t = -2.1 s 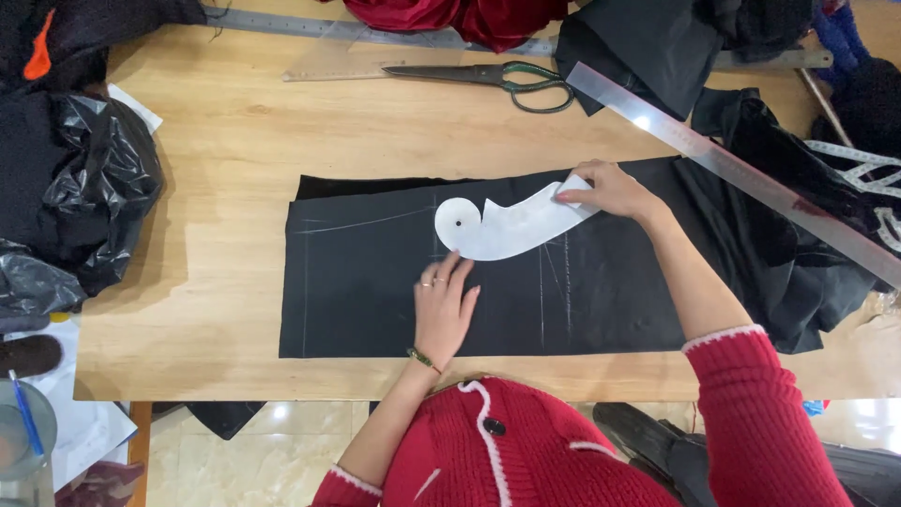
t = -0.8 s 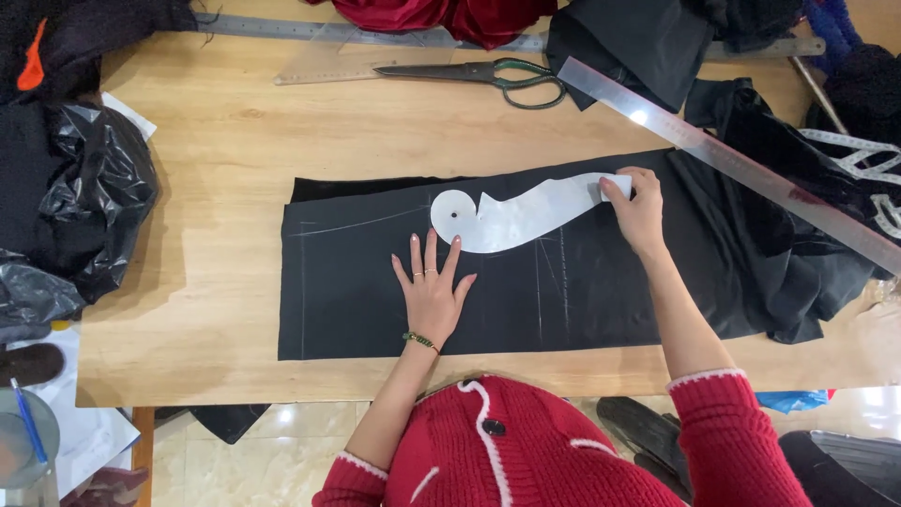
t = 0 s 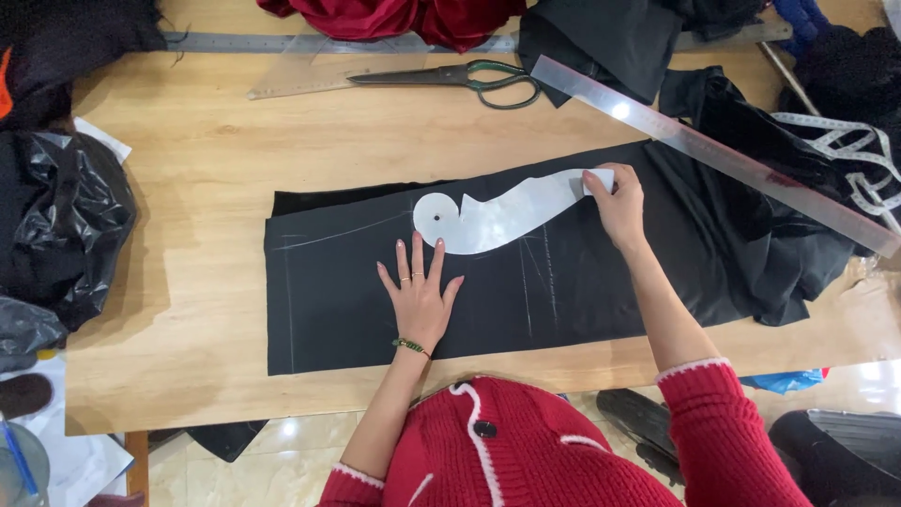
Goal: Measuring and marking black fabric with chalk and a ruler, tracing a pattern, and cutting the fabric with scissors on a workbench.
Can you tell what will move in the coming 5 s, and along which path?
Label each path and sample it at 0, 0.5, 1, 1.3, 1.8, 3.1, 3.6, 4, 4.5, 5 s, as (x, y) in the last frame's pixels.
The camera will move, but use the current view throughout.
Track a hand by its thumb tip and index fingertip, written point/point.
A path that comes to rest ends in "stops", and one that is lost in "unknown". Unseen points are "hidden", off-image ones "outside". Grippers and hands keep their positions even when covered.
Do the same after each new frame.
white tailor's chalk: (598, 180) (599, 184) (598, 184) (597, 185) (600, 188) hidden hidden (487, 258) hidden hidden
left hand: (462, 276)/(442, 240) (460, 274)/(440, 239) (461, 274)/(440, 238) (461, 274)/(439, 238) (461, 275)/(440, 239) (449, 237)/(455, 210) (454, 226)/(453, 209) (448, 234)/(449, 212) (451, 218)/(451, 213) (450, 239)/(447, 215)
right hand: (587, 171)/(595, 174) (587, 174)/(595, 178) (586, 175)/(593, 179) (586, 177)/(593, 180) (588, 179)/(593, 183) (417, 253)/(422, 253) (428, 256)/(424, 260) (494, 266)/(484, 268) (566, 201)/(565, 203) (525, 200)/(527, 197)

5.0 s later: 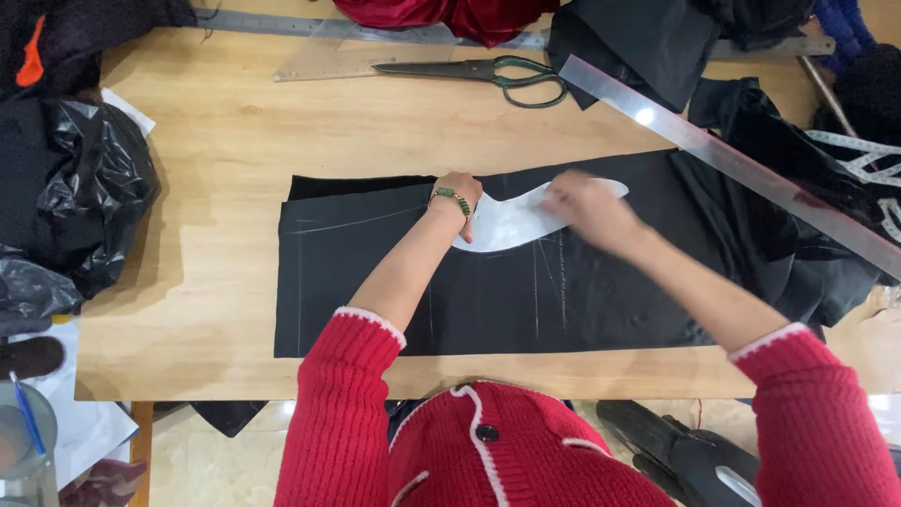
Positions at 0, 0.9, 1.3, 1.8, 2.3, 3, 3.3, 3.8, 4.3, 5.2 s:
white French curve ruler: (522, 218) (528, 214) (528, 213) (529, 213) (522, 209) (504, 135) stops
white tailor's chalk: hidden (484, 257) (522, 226) (564, 191) (559, 176) (553, 120) (563, 113) (594, 151) (712, 154) (584, 212)
long clear ruler with red edge: (736, 166) (736, 166) (736, 166) (736, 166) (736, 166) (736, 166) (736, 166) (736, 166) (724, 163) (429, 302)
left hand: (465, 236)/(463, 212) (470, 213)/(466, 214) (471, 226)/(464, 213) (482, 245)/(461, 212) (464, 232)/(447, 219) (348, 329)/(310, 311) (364, 329)/(329, 308) (415, 323)/(392, 292) (387, 331)/(358, 304) (358, 333)/(353, 321)
right hand: (545, 203)/(547, 199) (483, 267)/(482, 267) (573, 213)/(564, 212) (562, 191)/(569, 188) (561, 175)/(568, 174) (551, 118)/(560, 123) (563, 114)/(570, 110) (596, 155)/(604, 151) (712, 155)/(724, 157) (588, 218)/(587, 212)

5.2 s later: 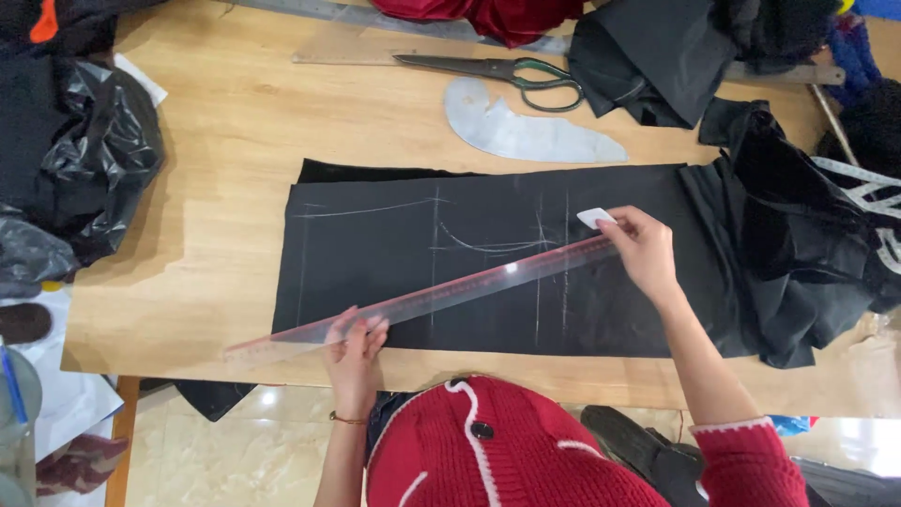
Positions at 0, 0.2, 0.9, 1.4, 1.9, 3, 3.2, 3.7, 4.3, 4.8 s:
white tailor's chalk: (595, 218) (576, 233) (567, 238) (544, 243) (449, 334) (317, 396) (335, 327) (300, 235) (290, 227) (282, 355)
long clear ruler with red edge: (439, 296) (432, 293) (438, 284) (437, 280) (431, 284) (31, 298) (114, 281) (236, 357) (235, 366) (242, 362)
left hand: (361, 322)/(357, 310) (355, 315)/(347, 302) (369, 301)/(360, 290) (367, 295)/(358, 286) (353, 298)/(348, 287) (155, 322)/(169, 304) (149, 308)/(185, 329) (255, 350)/(243, 315) (267, 346)/(255, 310) (273, 345)/(261, 309)
right hand: (600, 224)/(599, 219) (582, 240)/(581, 235) (571, 238)/(580, 242) (545, 244)/(555, 247) (456, 331)/(463, 334) (328, 399)/(334, 386) (350, 331)/(355, 331) (316, 237)/(325, 208) (306, 227)/(310, 207) (296, 355)/(290, 336)

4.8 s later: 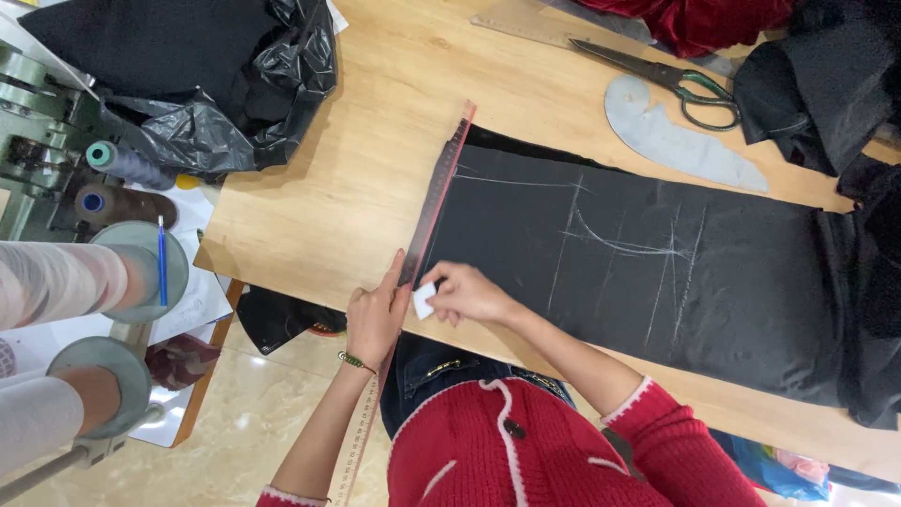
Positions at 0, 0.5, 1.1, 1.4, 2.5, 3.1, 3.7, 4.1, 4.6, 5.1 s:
white tailor's chalk: (424, 300) (440, 238) (525, 307) (689, 293) hidden (746, 298) stops
long clear ruler with red edge: (398, 296) (395, 305) (388, 272) (391, 183) (443, 163) stops
green-handled tailor's scissors: (663, 75) (663, 75) (663, 75) (663, 75) (666, 77) (710, 62) (861, 211) (758, 414) (726, 480) (732, 433)
left hand: (407, 289)/(401, 252) (405, 290)/(398, 253) (386, 265)/(376, 235) (372, 189)/(365, 159) (540, 308)/(528, 276) (538, 304)/(527, 273) (550, 316)/(553, 287) (586, 338)/(600, 315) (641, 393)/(670, 371) (663, 397)/(685, 366)
right hand: (431, 303)/(422, 285) (439, 246)/(443, 229) (538, 317)/(531, 293) (701, 298)/(713, 281) (707, 111)/(710, 74) (729, 105)/(748, 102) (836, 278)/(804, 240) (771, 458)/(721, 467) outside (734, 451)/(713, 419)

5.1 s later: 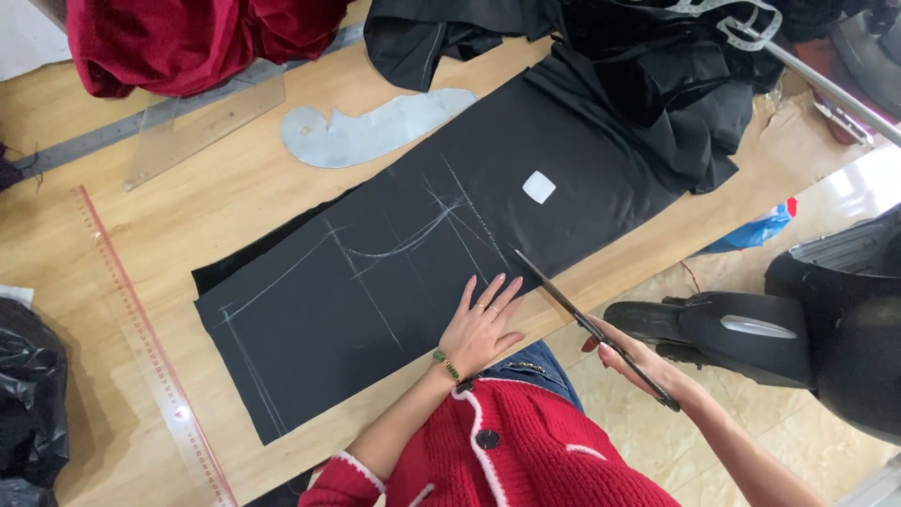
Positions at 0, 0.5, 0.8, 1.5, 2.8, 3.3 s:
green-handled tailor's scissors: (587, 324) (583, 320) (584, 319) (555, 289) (520, 260) (519, 259)
right hand: (593, 343)/(581, 313) (590, 340)/(578, 313) (593, 330)/(577, 321) (563, 301)/(556, 307) (521, 272)/(524, 287) (524, 267)/(529, 286)

